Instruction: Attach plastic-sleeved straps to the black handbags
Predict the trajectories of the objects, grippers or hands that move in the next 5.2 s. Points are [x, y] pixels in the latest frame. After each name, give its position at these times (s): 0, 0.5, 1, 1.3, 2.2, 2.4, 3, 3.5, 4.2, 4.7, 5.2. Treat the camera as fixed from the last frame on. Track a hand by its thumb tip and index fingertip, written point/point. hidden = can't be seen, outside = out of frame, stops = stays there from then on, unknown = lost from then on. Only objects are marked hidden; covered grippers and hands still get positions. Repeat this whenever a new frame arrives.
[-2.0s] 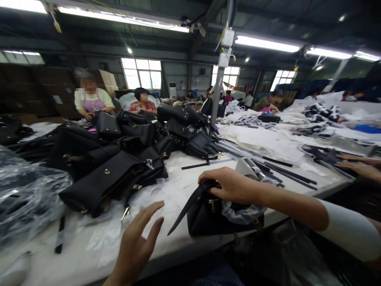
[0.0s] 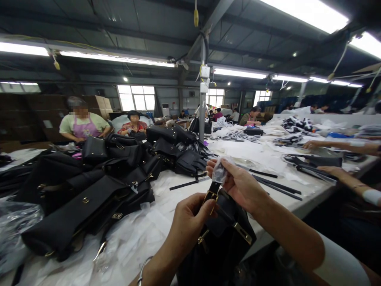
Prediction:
black handbag with plastic-sleeved strap: [220, 238] [224, 243] [217, 243] [217, 247] [215, 253] [216, 254] [217, 218] [211, 208] [215, 201] [215, 200] [210, 200]
left hand: [215, 199]/[218, 206] [218, 202]/[209, 191] [208, 193]/[209, 191] [207, 188]/[211, 194] [204, 211]/[207, 203] [208, 214]/[207, 204] [192, 175]/[191, 178] [242, 231]/[232, 235] [204, 199]/[203, 197] [212, 203]/[207, 197] [207, 205]/[201, 198]
right hand: [222, 159]/[213, 161] [221, 171]/[211, 173] [197, 218]/[191, 206] [194, 217]/[188, 220] [198, 227]/[189, 212] [198, 227]/[191, 216] [220, 195]/[215, 196] [213, 192]/[208, 196] [221, 191]/[217, 188] [217, 208]/[217, 209] [213, 210]/[213, 212]

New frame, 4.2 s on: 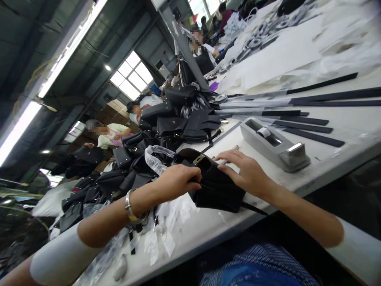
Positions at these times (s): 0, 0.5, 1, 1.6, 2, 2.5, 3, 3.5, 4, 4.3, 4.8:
T-handled metal tool: [232, 151] [232, 151] [232, 151] [232, 151] [232, 151] [232, 151] [232, 151] [232, 151] [237, 151] [239, 151] [232, 219]
left hand: [198, 186]/[198, 184] [207, 190]/[203, 182] [202, 193]/[198, 184] [212, 194]/[204, 190] [208, 196]/[203, 189] [210, 191]/[205, 185] [211, 191]/[206, 185] [208, 191]/[204, 185] [209, 194]/[205, 185] stops
right hand: [220, 169]/[214, 166] [219, 189]/[220, 189] [215, 192]/[216, 193] [219, 192]/[221, 194] [217, 196]/[220, 196] [218, 191]/[221, 193] [217, 191]/[221, 194] [223, 174]/[224, 177] unknown

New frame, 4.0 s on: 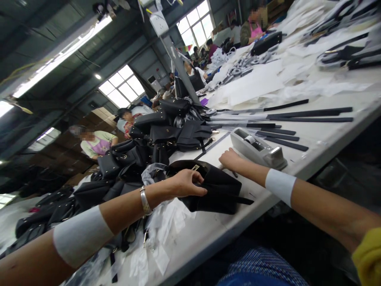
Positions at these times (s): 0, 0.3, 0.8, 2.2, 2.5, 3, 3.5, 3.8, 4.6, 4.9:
black handbag with plastic-sleeved strap: [211, 188] [212, 189] [210, 186] [208, 184] [210, 183] [208, 185] [208, 184] [202, 187] [214, 181] [211, 186]
T-handled metal tool: [230, 156] [231, 154] [236, 205] [227, 209] [213, 218] [236, 204] [231, 200] [232, 193] hidden hidden
left hand: [208, 193]/[203, 186] [208, 193]/[204, 185] [206, 194]/[205, 187] [205, 200]/[208, 195] [204, 198]/[208, 192] [207, 190]/[205, 191] [208, 201]/[207, 195] [208, 204]/[208, 198] [166, 195]/[179, 195] [171, 172]/[177, 171]

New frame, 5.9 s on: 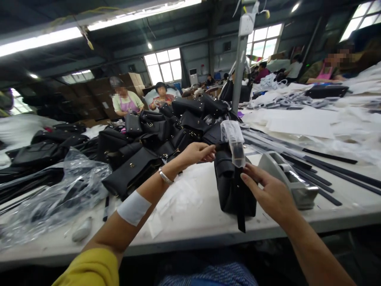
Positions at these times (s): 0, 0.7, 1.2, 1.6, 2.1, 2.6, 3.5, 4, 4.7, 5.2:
black handbag with plastic-sleeved strap: [235, 183] [232, 182] [232, 182] [232, 182] [232, 182] [232, 182] [233, 180] [232, 180] [232, 178] [231, 175]
small clear plastic sleeve: hidden hidden hidden [183, 192] [191, 199] [178, 187] [217, 233] [220, 236] [232, 219] [230, 208]
left hand: [216, 146]/[216, 156] [194, 178]/[195, 181] [204, 190]/[200, 193] [190, 182]/[190, 176] [193, 185]/[195, 188] [179, 183]/[180, 186] [221, 232]/[221, 233] [225, 235]/[226, 237] [231, 201]/[236, 202] [230, 196]/[232, 196]
right hand: [243, 174]/[241, 164] [241, 198]/[237, 192] [206, 190]/[208, 195] [207, 195]/[208, 200] [193, 215]/[198, 193] unknown

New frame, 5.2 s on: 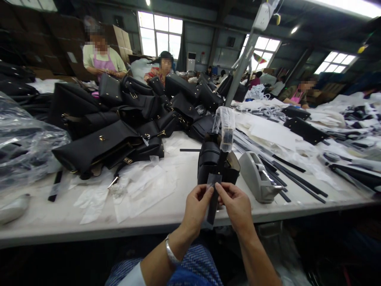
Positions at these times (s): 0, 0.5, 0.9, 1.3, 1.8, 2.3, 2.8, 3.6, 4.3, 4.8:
black handbag with plastic-sleeved strap: [217, 167] [215, 166] [214, 169] [216, 167] [221, 172] stops
small clear plastic sleeve: [213, 199] [212, 188] [211, 196] [208, 202] [215, 191] [215, 191] [215, 192] [218, 196] [221, 198] [221, 203]
piece of clear tape: hidden hidden hidden hidden hidden [280, 189] [262, 199] [219, 192] [220, 195] [221, 198]
left hand: [213, 187]/[214, 187] [211, 197]/[217, 195] [206, 203]/[212, 199] [217, 195]/[217, 200] [214, 197]/[214, 198] [212, 198]/[212, 199] [213, 199]/[214, 196] [212, 204]/[208, 197] unknown
right hand: [216, 185]/[216, 186] [215, 185]/[215, 191] [214, 186]/[213, 193] [213, 186]/[212, 191] [275, 172]/[274, 181] [289, 185]/[284, 187] [259, 198]/[259, 200] [217, 190]/[220, 195] [222, 198]/[215, 197] [215, 195]/[211, 198]

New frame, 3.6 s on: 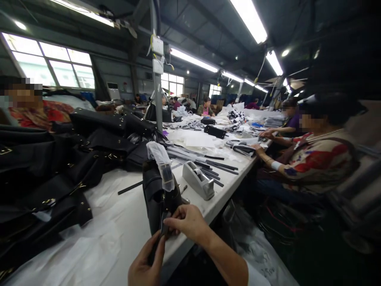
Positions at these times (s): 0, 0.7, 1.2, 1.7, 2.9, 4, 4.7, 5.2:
black handbag with plastic-sleeved strap: [162, 199] [162, 200] [161, 199] [158, 197] [159, 205] [153, 197] [157, 205] [158, 208]
small clear plastic sleeve: hidden hidden hidden hidden hidden [86, 263] [91, 263] outside
piece of clear tape: [166, 220] [167, 224] [169, 226] [167, 228] hidden hidden hidden hidden
right hand: [163, 221]/[169, 222] [167, 226]/[164, 228] [161, 229]/[160, 233] [165, 254]/[155, 244] [141, 124]/[145, 119] [133, 236]/[135, 238] [152, 237]/[149, 239] [148, 235]/[149, 232]

